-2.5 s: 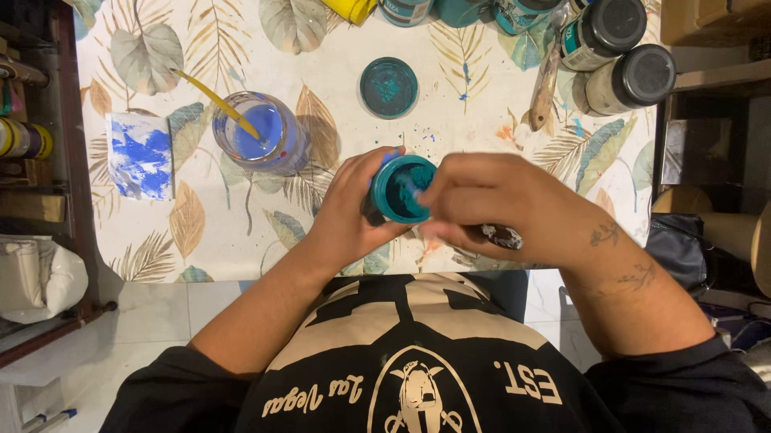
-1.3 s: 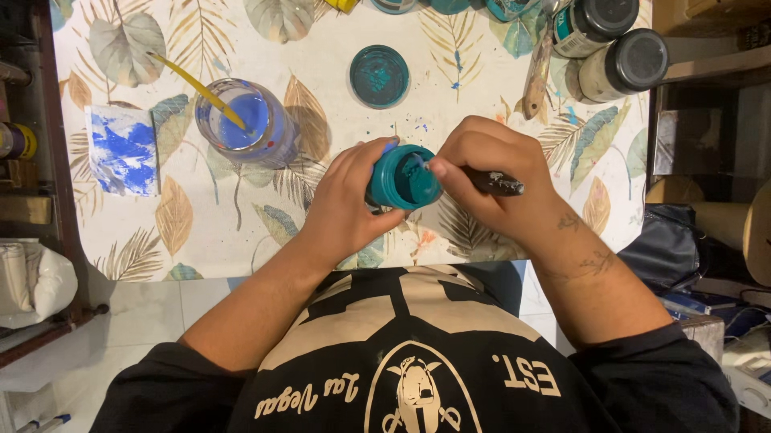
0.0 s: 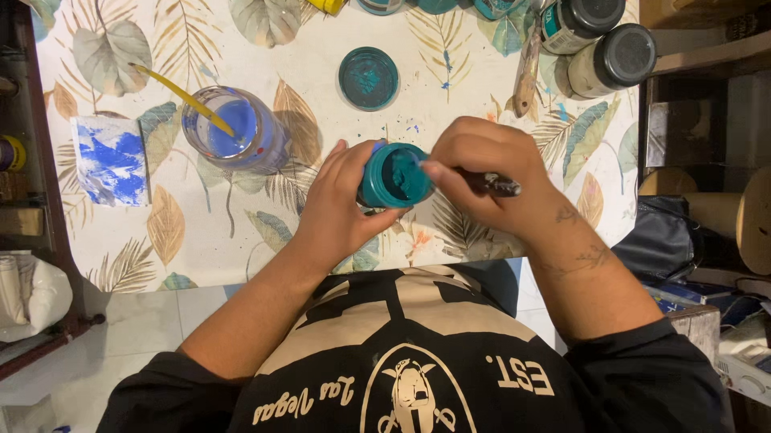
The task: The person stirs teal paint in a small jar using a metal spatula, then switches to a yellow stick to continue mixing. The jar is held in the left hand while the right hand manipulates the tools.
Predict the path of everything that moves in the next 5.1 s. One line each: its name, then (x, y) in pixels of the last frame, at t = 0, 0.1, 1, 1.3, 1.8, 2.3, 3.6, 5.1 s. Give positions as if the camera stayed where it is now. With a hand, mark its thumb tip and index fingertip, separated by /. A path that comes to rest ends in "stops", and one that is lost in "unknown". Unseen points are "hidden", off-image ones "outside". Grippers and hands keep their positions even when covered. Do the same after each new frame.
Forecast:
small open jar of teal paint: (395, 177) (395, 175) (401, 177) (397, 179) (398, 175) (387, 168) (375, 173) (375, 167)
metal spatula with dark handle: (464, 176) (458, 194) (470, 209) (468, 200) (421, 182) (419, 190) (390, 169) (390, 163)
left hand: (408, 208)/(384, 144) (409, 208)/(382, 142) (417, 214)/(388, 145) (411, 212)/(385, 144) (403, 204)/(396, 138) (400, 201)/(378, 133) (396, 206)/(374, 135) (398, 203)/(370, 133)
right hand: (423, 162)/(438, 185) (419, 185)/(441, 205) (448, 215)/(451, 211) (483, 227)/(462, 213) (504, 191)/(471, 194) (482, 211)/(474, 221) (449, 190)/(421, 181) (452, 183)/(428, 169)

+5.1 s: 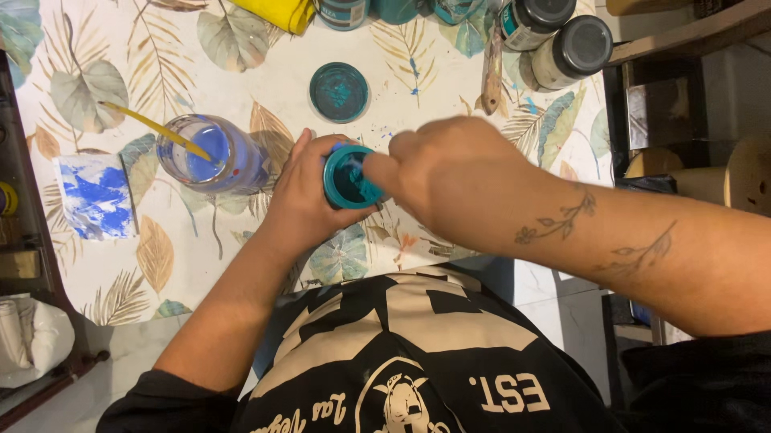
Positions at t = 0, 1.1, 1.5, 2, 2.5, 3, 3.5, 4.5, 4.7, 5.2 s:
metal spatula with dark handle: (364, 172) (365, 173) (377, 167) (397, 172) (371, 163) (377, 165) (379, 168) hidden hidden hidden
right hand: (426, 185)/(401, 174) (421, 177)/(402, 188) (445, 191)/(417, 181) (437, 176)/(419, 178) (436, 170)/(423, 182) (435, 175)/(427, 186) (431, 181)/(412, 176) (440, 216)/(405, 221) (455, 210)/(416, 212) (446, 168)/(408, 170)

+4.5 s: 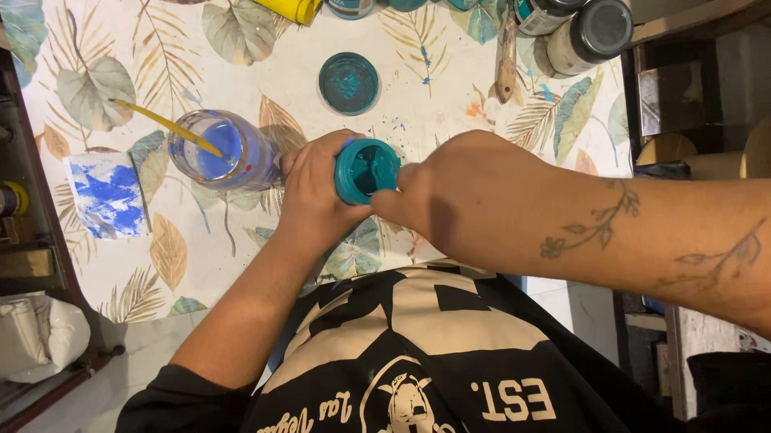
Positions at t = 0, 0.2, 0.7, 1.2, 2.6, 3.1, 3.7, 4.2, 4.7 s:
metal spatula with dark handle: hidden hidden hidden hidden (420, 179) (422, 172) (410, 174) (400, 148) (407, 149)
left hand: (381, 192)/(355, 138) (388, 196)/(354, 141) (391, 197)/(343, 138) (387, 200)/(353, 141) (381, 207)/(359, 145) (390, 199)/(361, 143) stops
right hand: (457, 207)/(421, 213) (472, 201)/(431, 203) (462, 158)/(423, 161) (443, 175)/(406, 176) (402, 190)/(396, 175) (403, 168)/(420, 163) (395, 177)/(421, 178) (393, 155)/(400, 132) (401, 146)/(419, 125)

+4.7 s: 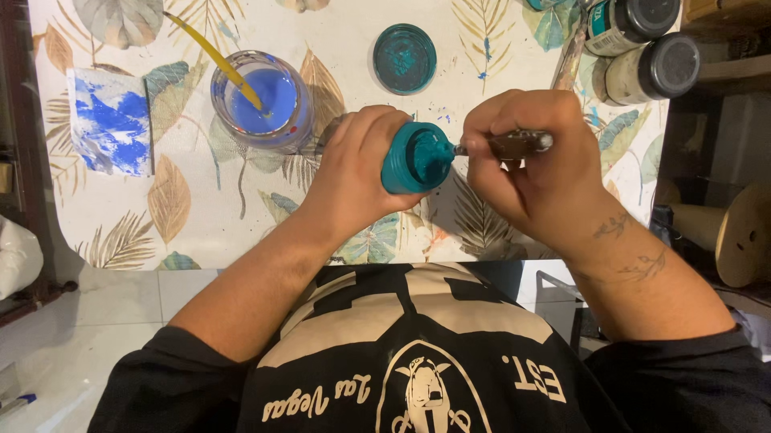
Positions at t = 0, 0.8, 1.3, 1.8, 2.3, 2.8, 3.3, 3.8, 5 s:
metal spatula with dark handle: (484, 148) (512, 170) (522, 179) (573, 183) (529, 140) (513, 191) (482, 191) (478, 197) (487, 196)
right hand: (474, 143)/(510, 126) (534, 178)/(563, 154) (544, 186)/(576, 169) (631, 184)/(673, 162) (569, 97)/(607, 94) (517, 228)/(530, 188) (469, 209)/(477, 191) (462, 208)/(466, 196) (470, 188)/(495, 207)

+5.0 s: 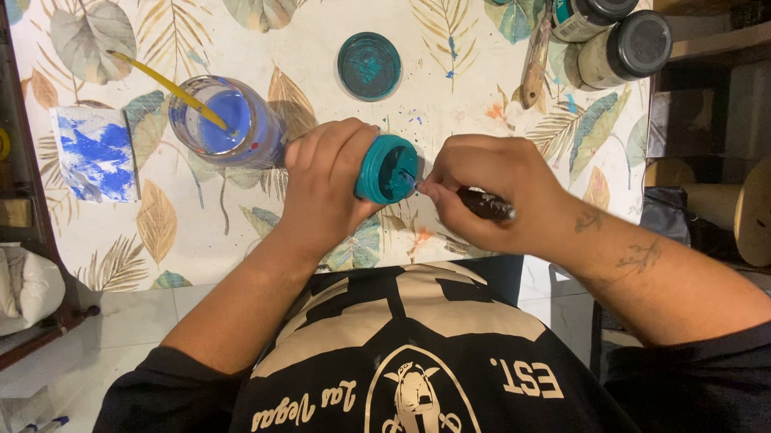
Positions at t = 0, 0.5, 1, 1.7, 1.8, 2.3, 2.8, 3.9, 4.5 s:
small open jar of teal paint: (387, 170) (387, 171) (387, 172) (350, 207) (322, 198) stops
metal spatula with dark handle: (452, 192) (425, 209) (434, 174) (415, 186) stops
yellow plastic mixing stick: (175, 89) (175, 89) (175, 89) (175, 89) (180, 69) (173, 114) (274, 8) (167, 287) (202, 254)
blue-stained white paper towel: (98, 154) (98, 154) (98, 154) (98, 154) (98, 154) (98, 154) (98, 154) (135, 228) (111, 231)
left hand: (397, 184)/(375, 132) (403, 204)/(386, 135) (402, 215)/(394, 136) (356, 236)/(341, 170) (355, 244)/(337, 168) (348, 234)/(309, 165) (43, 192)/(37, 170) (122, 217)/(134, 219) (121, 263)/(129, 216)
right hand: (423, 186)/(451, 202) (400, 221)/(405, 198) (412, 187)/(427, 181) (205, 66)/(187, 6) (186, 95)/(163, 36) (232, 85)/(236, 90) outside (271, 297)/(238, 284) (294, 256)/(265, 255)

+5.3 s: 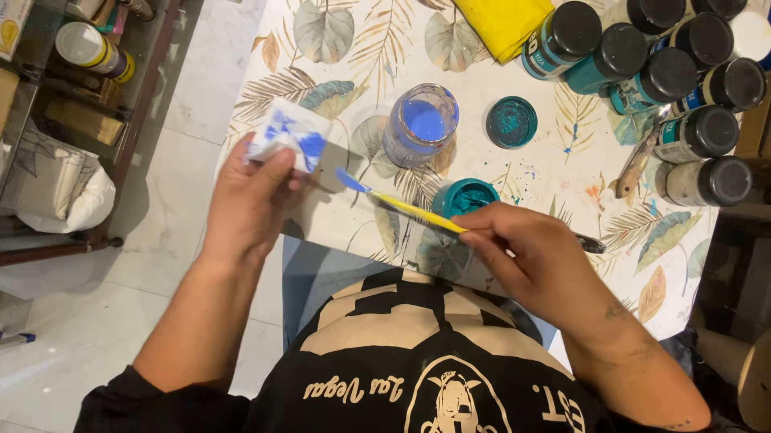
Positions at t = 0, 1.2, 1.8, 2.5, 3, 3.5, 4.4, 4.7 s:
metal spatula with dark handle: (584, 242) (584, 242) (584, 242) (584, 242) (584, 242) (559, 234) (519, 223) (510, 202)
yellow plastic mixing stick: (416, 212) (362, 165) (365, 189) (377, 187) (379, 183) (440, 201) (519, 181) (535, 148)
blue-stained white paper towel: (290, 137) (374, 159) (332, 121) (318, 111) (323, 104) (292, 101) (370, 144) (370, 144)
left hand: (291, 151)/(282, 143) (364, 176)/(386, 157) (329, 137)/(336, 127) (320, 141)/(323, 124) (311, 116)/(313, 121) (291, 108)/(300, 103) (406, 198)/(421, 179) (493, 213)/(492, 188)
right hand: (468, 233)/(454, 228) (405, 208)/(401, 194) (393, 229)/(392, 215) (415, 226)/(409, 212) (421, 228)/(415, 216) (493, 243)/(492, 227) (500, 231)/(517, 207) (501, 231)/(530, 188)

